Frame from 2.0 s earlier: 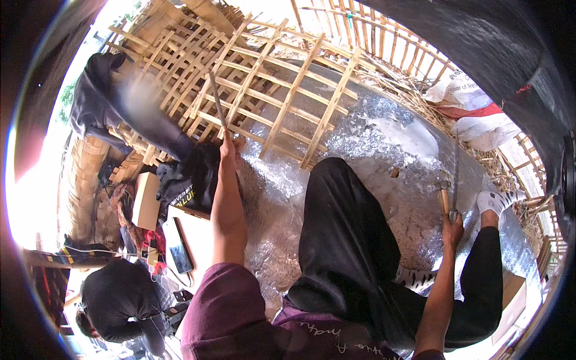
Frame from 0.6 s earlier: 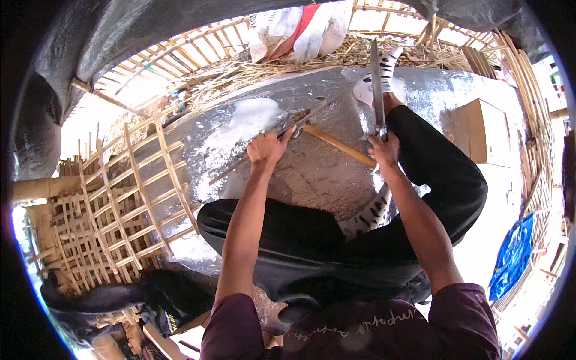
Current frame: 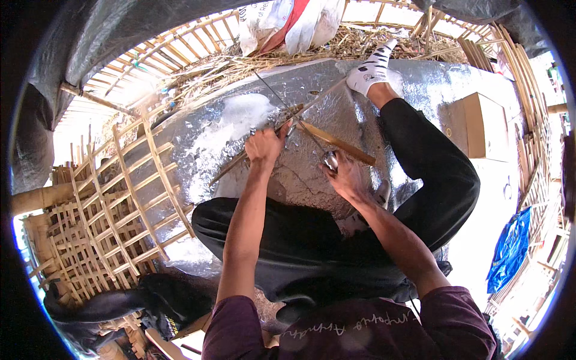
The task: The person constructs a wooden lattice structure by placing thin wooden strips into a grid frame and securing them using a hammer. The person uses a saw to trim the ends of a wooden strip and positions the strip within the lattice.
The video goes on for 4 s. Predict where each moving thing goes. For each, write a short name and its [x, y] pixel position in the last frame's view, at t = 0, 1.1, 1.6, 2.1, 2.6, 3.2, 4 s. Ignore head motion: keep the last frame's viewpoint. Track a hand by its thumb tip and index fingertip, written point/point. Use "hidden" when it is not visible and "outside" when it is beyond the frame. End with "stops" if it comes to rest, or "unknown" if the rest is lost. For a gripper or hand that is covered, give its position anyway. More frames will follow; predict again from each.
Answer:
thin bamboo strip: [286, 125] [285, 128] [287, 128] [284, 130] [280, 132] stops
long steel machete: [293, 117] [287, 107] [291, 113] [293, 115] [288, 108] stops
left hand: [289, 124]/[269, 138] [288, 125]/[269, 138] [290, 125]/[270, 137] [272, 141]/[263, 139] [274, 142]/[266, 139] [271, 142]/[269, 137] [269, 146]/[270, 136]
right hand: [324, 167]/[335, 152] [321, 159]/[330, 141] [322, 158]/[329, 141] [327, 164]/[334, 145] [324, 157]/[331, 144] [323, 157]/[329, 139] [324, 155]/[330, 137]

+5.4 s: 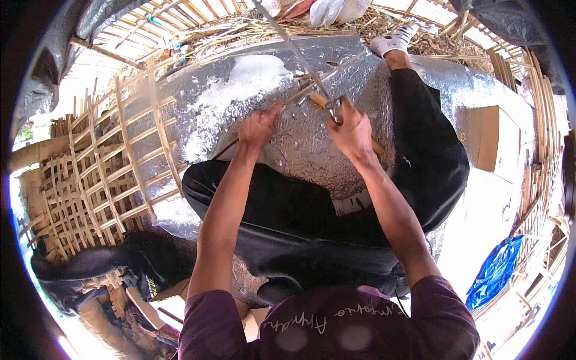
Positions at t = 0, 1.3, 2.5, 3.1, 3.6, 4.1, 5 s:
thin bamboo strip: [288, 102] [290, 101] [287, 103] [293, 102] [298, 94] [293, 99] [290, 101]
long steel machete: [300, 58] [305, 72] [296, 74] [314, 73] [298, 62] [242, 58] [312, 85]
left hand: [276, 117]/[282, 103] [277, 113]/[281, 103] [274, 115]/[280, 101] [277, 115]/[283, 104] [286, 106]/[287, 96] [277, 118]/[276, 106] [280, 109]/[281, 100]
right hand: [330, 118]/[339, 103] [334, 128]/[340, 113] [331, 129]/[338, 113] [337, 130]/[344, 122] [311, 143]/[322, 135] [265, 127]/[278, 116] [322, 144]/[334, 133]

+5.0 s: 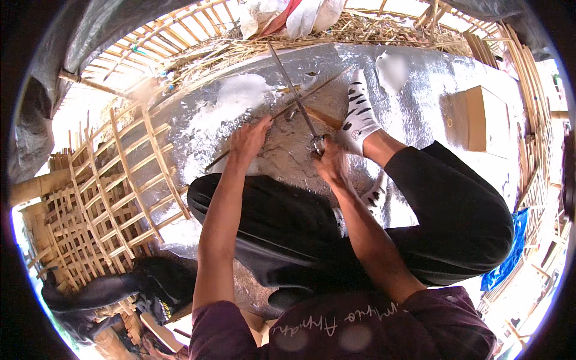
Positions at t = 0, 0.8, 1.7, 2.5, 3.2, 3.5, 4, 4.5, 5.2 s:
long steel machete: [295, 97] [304, 96] [300, 100] [301, 103] [297, 103] [296, 88] [283, 92] [274, 73] [280, 84]
right hand: [313, 152]/[323, 140] [314, 142]/[322, 131] [303, 144]/[312, 136] [303, 151]/[311, 142] [307, 151]/[313, 141] [320, 142]/[327, 123] [314, 143]/[320, 122] [308, 129]/[315, 103] [312, 135]/[318, 113]

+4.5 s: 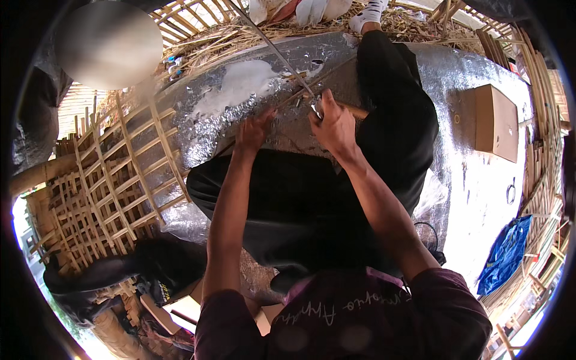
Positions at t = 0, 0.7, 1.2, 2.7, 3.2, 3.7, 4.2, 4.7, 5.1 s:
long steel machete: [282, 59] [288, 70] [284, 64] [299, 57] [301, 62] [300, 64] [305, 55] [295, 68] [297, 62]
right hand: [314, 117]/[322, 91] [319, 122]/[325, 101] [319, 119]/[323, 95] [316, 108]/[324, 91] [320, 106]/[328, 94] [318, 111]/[325, 93] [322, 106]/[333, 90] [327, 120]/[331, 102] [315, 104]/[324, 88]

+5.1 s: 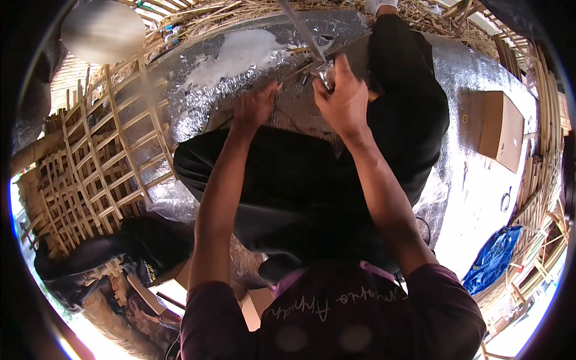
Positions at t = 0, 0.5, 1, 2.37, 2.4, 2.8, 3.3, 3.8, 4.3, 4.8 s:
thin bamboo strip: [286, 80] [287, 79] [286, 78] [284, 61] [286, 61] [286, 61] [286, 63] [286, 63] [286, 61] [281, 62]
long steel machete: [304, 33] [320, 35] [317, 34] [317, 16] [315, 15] [293, 35] [292, 36] [293, 34] [296, 35] [325, 12]
left hand: [275, 90]/[276, 79] [276, 87]/[277, 79] [270, 89]/[275, 78] [274, 71]/[273, 66] [273, 71]/[272, 65] [275, 70]/[275, 64] [275, 73]/[271, 65] [275, 73]/[272, 65] [276, 72]/[273, 65] [271, 73]/[269, 66]
right hand: [319, 81]/[331, 65] [324, 78]/[336, 62] [328, 86]/[339, 68] [326, 75]/[339, 69] [326, 78]/[338, 72] [321, 86]/[331, 74] [321, 82]/[331, 64] [324, 86]/[330, 69] [325, 82]/[334, 66] [319, 45]/[333, 29]

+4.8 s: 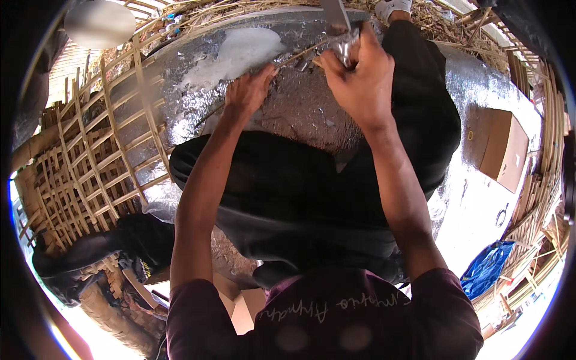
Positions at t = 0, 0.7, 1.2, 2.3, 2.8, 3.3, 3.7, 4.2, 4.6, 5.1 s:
long steel machete: [337, 18] [303, 37] [318, 29] [307, 39] [302, 35] [298, 39] [317, 17] [291, 36] [290, 32] [297, 35]
right hand: [328, 56]/[345, 39] [332, 95]/[340, 79] [325, 79]/[340, 59] [335, 95]/[341, 81] [328, 95]/[335, 88] [327, 101]/[330, 87] [334, 91]/[342, 78] [328, 96]/[336, 79] [326, 93]/[335, 71] [327, 94]/[336, 79]

